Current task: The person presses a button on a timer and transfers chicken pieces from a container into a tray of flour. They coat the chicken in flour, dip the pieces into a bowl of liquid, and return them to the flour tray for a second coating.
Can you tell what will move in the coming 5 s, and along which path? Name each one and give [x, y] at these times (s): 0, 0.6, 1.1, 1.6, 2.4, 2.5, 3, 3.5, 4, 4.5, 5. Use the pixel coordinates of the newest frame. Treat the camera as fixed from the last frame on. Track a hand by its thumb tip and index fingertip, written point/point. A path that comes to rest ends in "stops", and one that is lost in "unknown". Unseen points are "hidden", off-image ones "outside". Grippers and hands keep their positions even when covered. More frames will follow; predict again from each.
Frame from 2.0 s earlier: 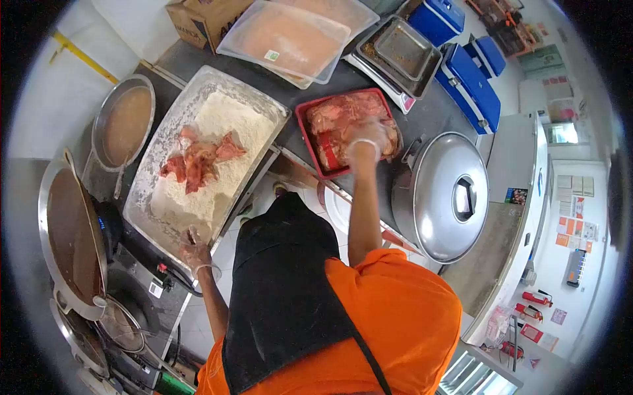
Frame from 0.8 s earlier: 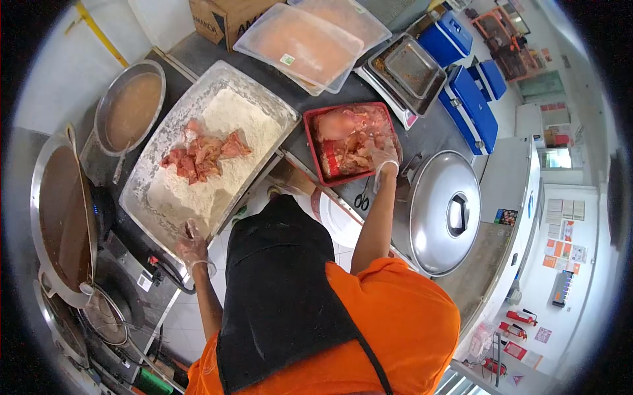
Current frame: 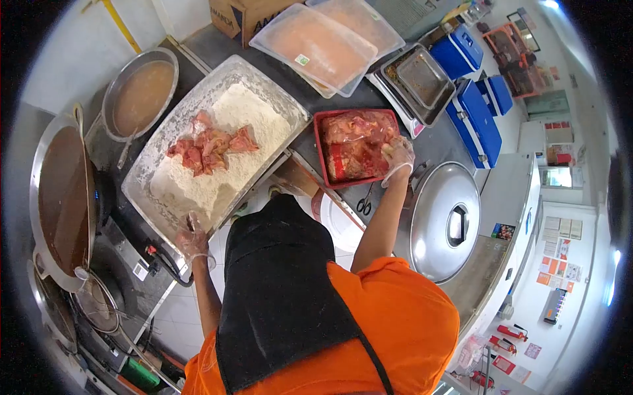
pale rounded chicken piece: [389, 150] [229, 156] stops
small chicken piece: hidden hidden hidden [333, 133] [191, 202] stops
pink raw chicken piece: hidden hidden hidden hidden [387, 129] [387, 130] [389, 120] [390, 108] [209, 142] stops
right hand: [387, 140]/[391, 136] [355, 130]/[362, 122] [351, 138]/[359, 133] [332, 140]/[336, 128] [383, 130]/[381, 119] [384, 134]/[382, 122] [372, 124]/[378, 115] [382, 107]/[383, 101] [377, 137]/[374, 130] [368, 124]/[368, 124] [372, 132]/[374, 133]

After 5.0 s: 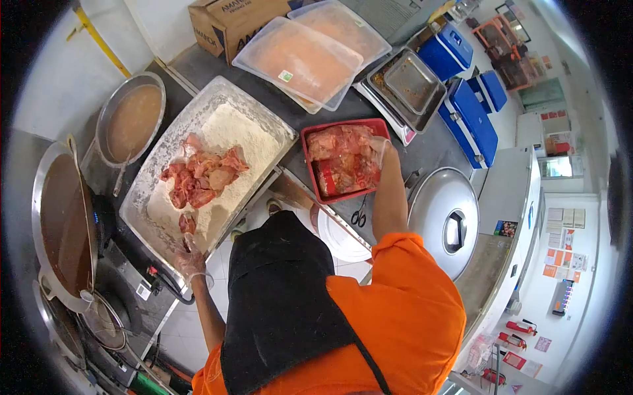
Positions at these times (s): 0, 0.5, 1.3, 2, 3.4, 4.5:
glossy chicken drumstick: hidden hidden hidden hidden [381, 139] [364, 138]
right hand: [362, 143]/[363, 144] [371, 140]/[370, 142] [383, 141]/[388, 141] [378, 147]/[382, 148] [383, 134]/[383, 131] [363, 129]/[372, 124]

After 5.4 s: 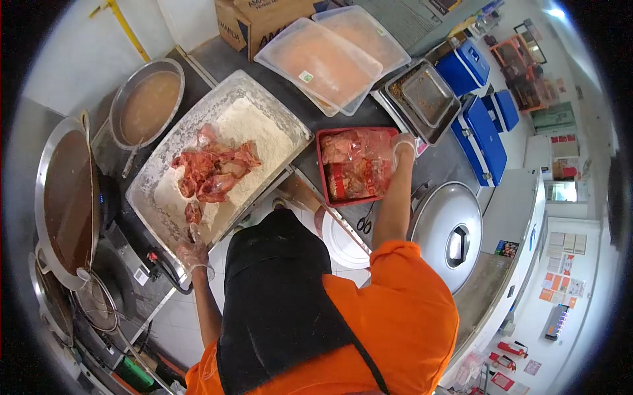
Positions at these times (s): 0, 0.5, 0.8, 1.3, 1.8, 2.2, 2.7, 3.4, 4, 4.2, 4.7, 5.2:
clear plastic chicken bag: [364, 148] [364, 148] [364, 148] [364, 148] [364, 148] [364, 148] [364, 148] [366, 150] [373, 149] [372, 148] [378, 147] [378, 147]
red raw chicken piece: hidden hidden [371, 148] [373, 148] [371, 124] [233, 169] [233, 169] [233, 169] [233, 169] [233, 169] hidden hidden
reddish chicken piece: hidden hidden hidden hidden hidden hidden hidden [384, 152] [401, 146] [410, 138] [223, 168] [217, 176]
left hand: [193, 226]/[192, 231] [193, 227]/[192, 233] [193, 226]/[190, 232] [192, 226]/[191, 232] [194, 227]/[193, 230] [194, 228]/[192, 229] [194, 227]/[193, 232] [193, 226]/[192, 232] [194, 227]/[192, 231] [195, 227]/[192, 230] [195, 231]/[190, 231] [184, 209]/[183, 215]
right hand: [395, 137]/[397, 138] [383, 142]/[384, 141] [383, 138]/[383, 137] [384, 145]/[383, 142] [373, 134]/[371, 122] [396, 129]/[395, 127] [380, 143]/[381, 140] [384, 143]/[382, 142] [409, 143]/[406, 143] [425, 136]/[423, 137] [270, 149]/[263, 143] [264, 128]/[273, 123]

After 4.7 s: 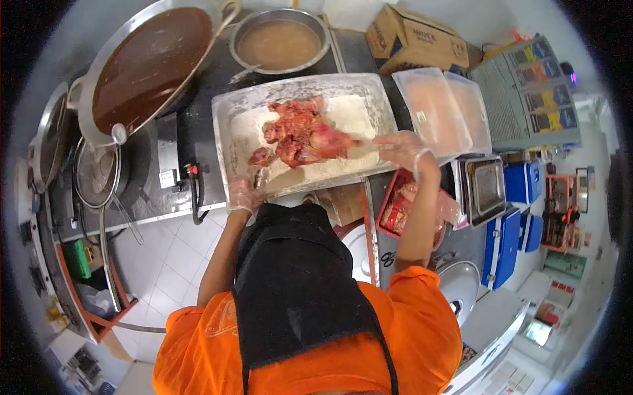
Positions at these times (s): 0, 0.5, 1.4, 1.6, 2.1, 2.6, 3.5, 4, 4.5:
reddish chicken piece: [336, 141] [313, 143] hidden hidden hidden hidden hidden hidden hidden
left hand: [264, 174]/[258, 171] [263, 149]/[252, 153] [280, 121]/[299, 119] [266, 108]/[278, 111] [275, 106]/[285, 114] [267, 152]/[260, 142] [287, 129]/[290, 137] [278, 119]/[279, 116] [289, 117]/[289, 119]
right hand: [385, 154]/[381, 146] [365, 133]/[372, 134] [328, 99]/[312, 104] [332, 90]/[317, 94] [304, 92]/[306, 95] [332, 134]/[330, 126] [327, 114]/[322, 124] [328, 118]/[330, 120] [297, 124]/[295, 116]

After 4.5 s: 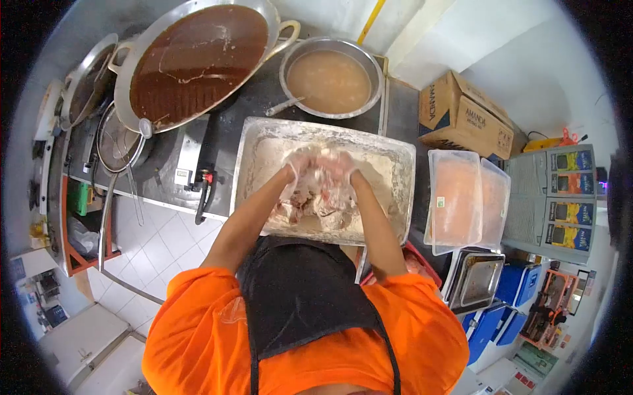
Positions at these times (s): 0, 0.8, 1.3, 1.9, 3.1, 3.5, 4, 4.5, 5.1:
left hand: [315, 159]/[315, 161] [314, 161]/[318, 174] [281, 185]/[279, 180] [313, 182]/[318, 172] [300, 176]/[309, 185] [317, 164]/[312, 172] [307, 180]/[305, 177] [334, 178]/[323, 163] [306, 155]/[297, 152]
right hand: [320, 171]/[321, 161] [315, 174]/[318, 169] [331, 160]/[340, 159] [348, 177]/[352, 172] [353, 198]/[355, 192] [315, 166]/[324, 159] [351, 183]/[359, 185] [331, 179]/[326, 178] [319, 167]/[325, 164]

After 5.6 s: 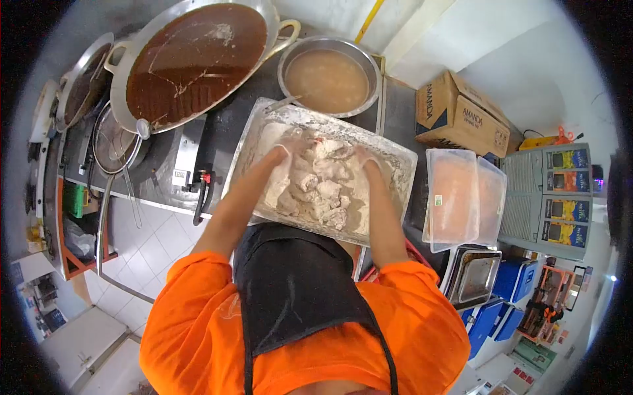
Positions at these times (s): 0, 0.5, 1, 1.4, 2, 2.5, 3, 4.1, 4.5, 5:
left hand: [313, 152]/[312, 147] [311, 185]/[313, 176] [311, 159]/[314, 166] [296, 172]/[296, 160] [302, 143]/[301, 148] [300, 176]/[298, 162] [330, 160]/[326, 158] [293, 173]/[296, 179] [319, 159]/[318, 155] [313, 174]/[311, 178]
right hand: [350, 147]/[358, 147] [331, 211]/[334, 192] [306, 163]/[318, 159] [335, 192]/[344, 180] [343, 165]/[347, 164] [338, 202]/[336, 177] [330, 171]/[332, 168] [357, 184]/[354, 178] [327, 177]/[341, 160] [340, 189]/[345, 195]

